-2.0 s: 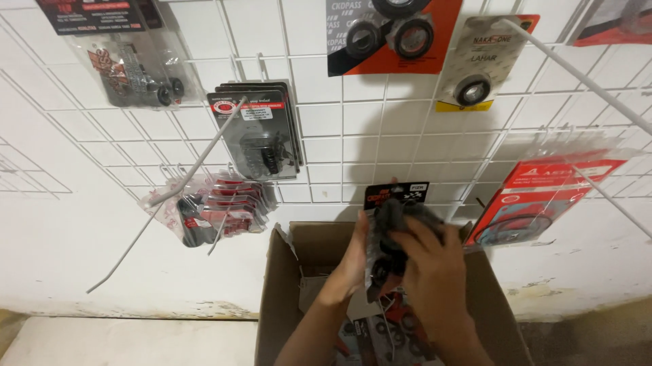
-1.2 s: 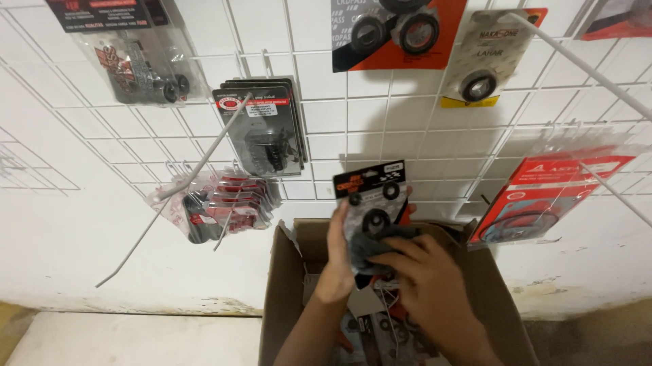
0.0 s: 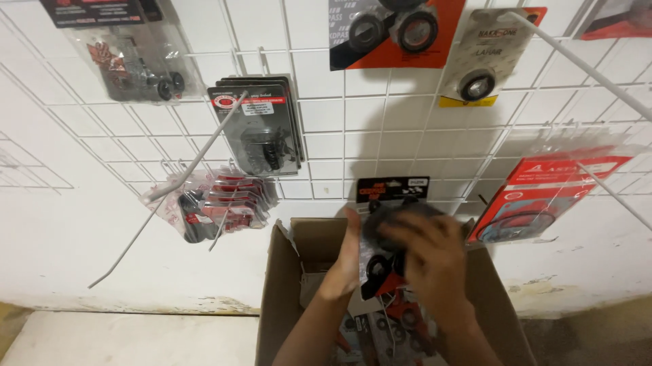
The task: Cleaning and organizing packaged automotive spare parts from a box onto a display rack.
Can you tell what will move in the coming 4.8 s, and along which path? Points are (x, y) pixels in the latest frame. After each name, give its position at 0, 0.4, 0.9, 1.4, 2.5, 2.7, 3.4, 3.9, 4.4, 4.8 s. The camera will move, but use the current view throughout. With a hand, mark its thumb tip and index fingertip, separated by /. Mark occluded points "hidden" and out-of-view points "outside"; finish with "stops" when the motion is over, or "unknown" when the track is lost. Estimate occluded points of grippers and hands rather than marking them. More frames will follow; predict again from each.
black and orange oil seal pack: (389, 236) (397, 238) (411, 241) (408, 251) (375, 224) (388, 231) (376, 225) (353, 215) (356, 218) (375, 224)
dark grey cloth: (392, 222) (392, 228) (388, 220) (414, 207) (406, 222) (409, 229) (401, 234) (388, 260) (406, 257) (374, 267)
left hand: (344, 209)/(389, 223) (363, 212)/(416, 223) (384, 228)/(410, 220) (371, 225)/(385, 218) (350, 217)/(367, 204) (370, 230)/(394, 224) (351, 212)/(399, 188) (342, 212)/(377, 180) (327, 215)/(372, 178) (336, 240)/(389, 195)
right hand: (414, 250)/(385, 229) (410, 263)/(383, 239) (396, 250)/(377, 220) (425, 240)/(408, 208) (416, 245)/(403, 216) (417, 250)/(405, 214) (417, 250)/(401, 233) (404, 285)/(388, 259) (419, 273)/(401, 255) (377, 279)/(370, 254)

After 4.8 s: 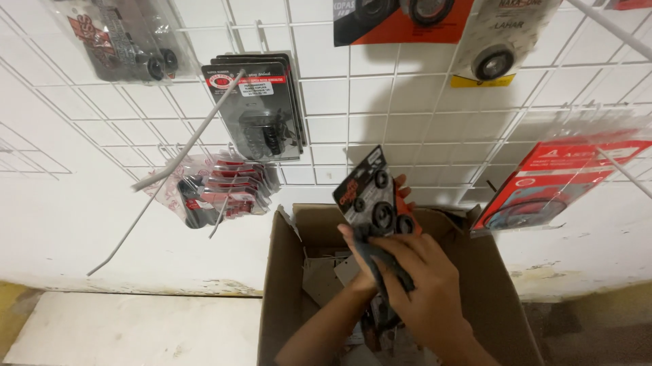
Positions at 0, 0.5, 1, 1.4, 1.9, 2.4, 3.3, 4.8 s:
black and orange oil seal pack: (380, 211) (375, 209) (371, 205) (380, 207) (385, 214) (389, 222) (414, 231) (427, 228)
dark grey cloth: (379, 256) (393, 251) (389, 246) (395, 244) (426, 234) (428, 237) (441, 250) (453, 241)
left hand: (339, 228)/(394, 181) (326, 206)/(390, 168) (323, 202)/(386, 165) (341, 198)/(399, 166) (339, 201)/(418, 165) (333, 210)/(414, 176) (370, 213)/(438, 189) (400, 219)/(435, 207)
right hand: (382, 268)/(375, 243) (395, 275)/(388, 252) (396, 273)/(381, 247) (408, 274)/(387, 247) (430, 265)/(419, 231) (452, 268)/(421, 247) (425, 262)/(446, 223) (439, 245)/(445, 224)

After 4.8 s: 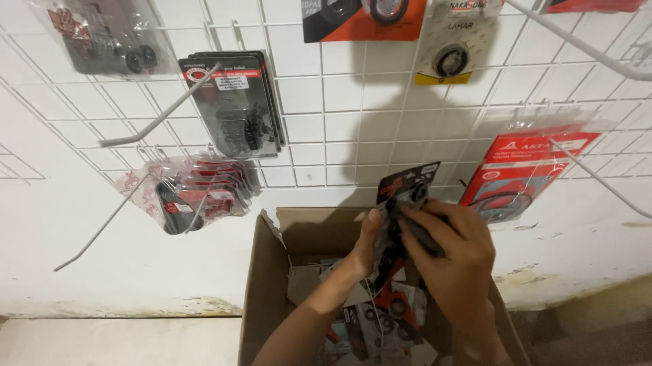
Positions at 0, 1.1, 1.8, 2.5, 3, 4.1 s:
black and orange oil seal pack: (399, 222) (397, 223) (389, 219) (409, 236) (386, 213) (350, 199)
dark grey cloth: (418, 227) (436, 214) (412, 215) (396, 197) (409, 203) (387, 252)
left hand: (374, 213)/(407, 203) (390, 195)/(404, 181) (350, 191)/(377, 190) (394, 201)/(399, 196) (341, 196)/(351, 191) (317, 197)/(352, 158)
right hand: (406, 232)/(409, 210) (423, 213)/(429, 201) (405, 216)/(399, 202) (401, 207)/(387, 197) (409, 215)/(401, 198) (379, 248)/(380, 237)

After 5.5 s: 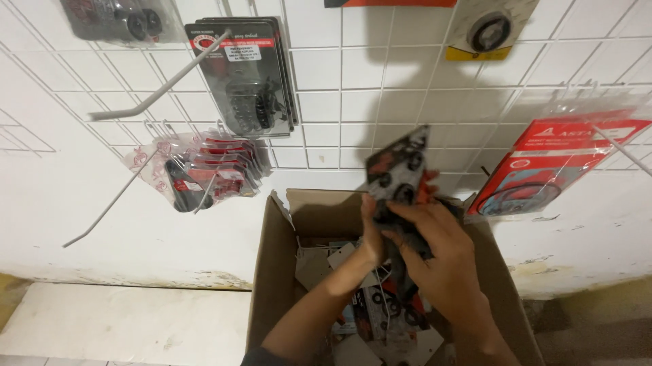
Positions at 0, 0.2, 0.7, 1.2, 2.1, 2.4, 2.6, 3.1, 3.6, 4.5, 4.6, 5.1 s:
black and orange oil seal pack: (399, 193) (410, 201) (411, 211) (423, 226) (403, 200) (418, 210) (405, 202) (391, 193) (372, 185) (370, 187) (378, 193) (400, 197)
dark grey cloth: (401, 234) (424, 201) (425, 193) (419, 189) (430, 199) (433, 196) (435, 206) (418, 201) (398, 209) (372, 251) (384, 243) (404, 222)
left hand: (362, 198)/(424, 170) (378, 191)/(417, 184) (367, 181)/(397, 189) (403, 214)/(422, 211) (363, 156)/(395, 165) (382, 177)/(392, 189) (364, 179)/(386, 193) (338, 171)/(392, 160) (335, 180)/(383, 147) (328, 190)/(383, 157) (343, 199)/(385, 162) (360, 216)/(409, 175)
right hand: (392, 238)/(393, 208) (427, 214)/(408, 197) (446, 209)/(417, 196) (428, 198)/(408, 196) (428, 210)/(425, 194) (428, 193)/(427, 182) (426, 206)/(425, 196) (434, 210)/(412, 203) (400, 241)/(386, 216) (378, 270)/(365, 254) (375, 249)/(375, 233) (395, 222)/(397, 205)

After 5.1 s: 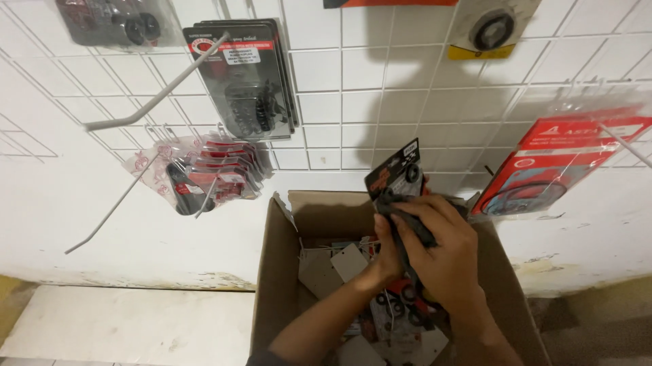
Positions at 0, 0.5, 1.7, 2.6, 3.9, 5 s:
black and orange oil seal pack: (401, 198) (411, 205) (420, 219) (398, 205) (415, 215) (421, 221)
dark grey cloth: (405, 224) (413, 215) (450, 181) (448, 190) (429, 194) (454, 191)
left hand: (361, 217)/(410, 176) (382, 201)/(422, 199) (395, 228)/(395, 196) (358, 167)/(367, 171) (388, 175)/(410, 194) (399, 188)/(407, 196)
right hand: (397, 223)/(398, 206) (425, 226)/(410, 208) (463, 195)/(443, 185) (451, 205)/(441, 193) (442, 212)/(417, 204) (452, 191)/(450, 189)

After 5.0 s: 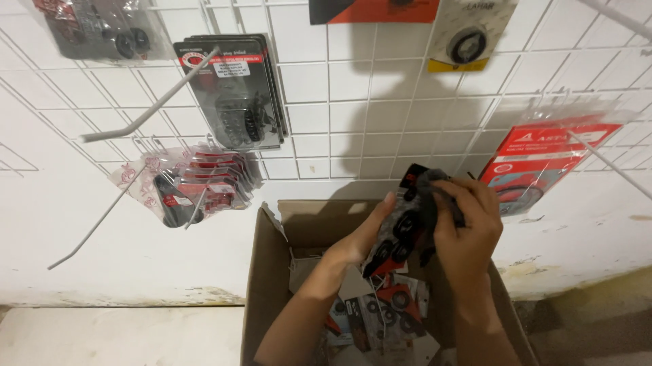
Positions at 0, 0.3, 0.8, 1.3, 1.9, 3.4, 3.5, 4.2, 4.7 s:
black and orange oil seal pack: (407, 223) (409, 224) (395, 216) (393, 208) (382, 201) (353, 192) (351, 192) (362, 190) (384, 202)
dark grey cloth: (436, 192) (440, 180) (412, 195) (425, 202) (426, 208) (382, 261) (376, 258) (394, 260) (399, 210)
left hand: (385, 190)/(394, 199) (401, 176)/(420, 195) (378, 187)/(384, 203) (368, 217)/(376, 201) (373, 210)/(398, 179) (334, 204)/(364, 154) (333, 203)/(365, 152) (326, 183)/(376, 161) (374, 217)/(403, 185)
right hand: (435, 192)/(432, 190) (441, 192)/(427, 188) (423, 210)/(409, 203) (427, 219)/(421, 196) (409, 234)/(397, 207) (381, 272)/(367, 260) (378, 269)/(365, 256) (390, 233)/(376, 225) (409, 244)/(394, 213)

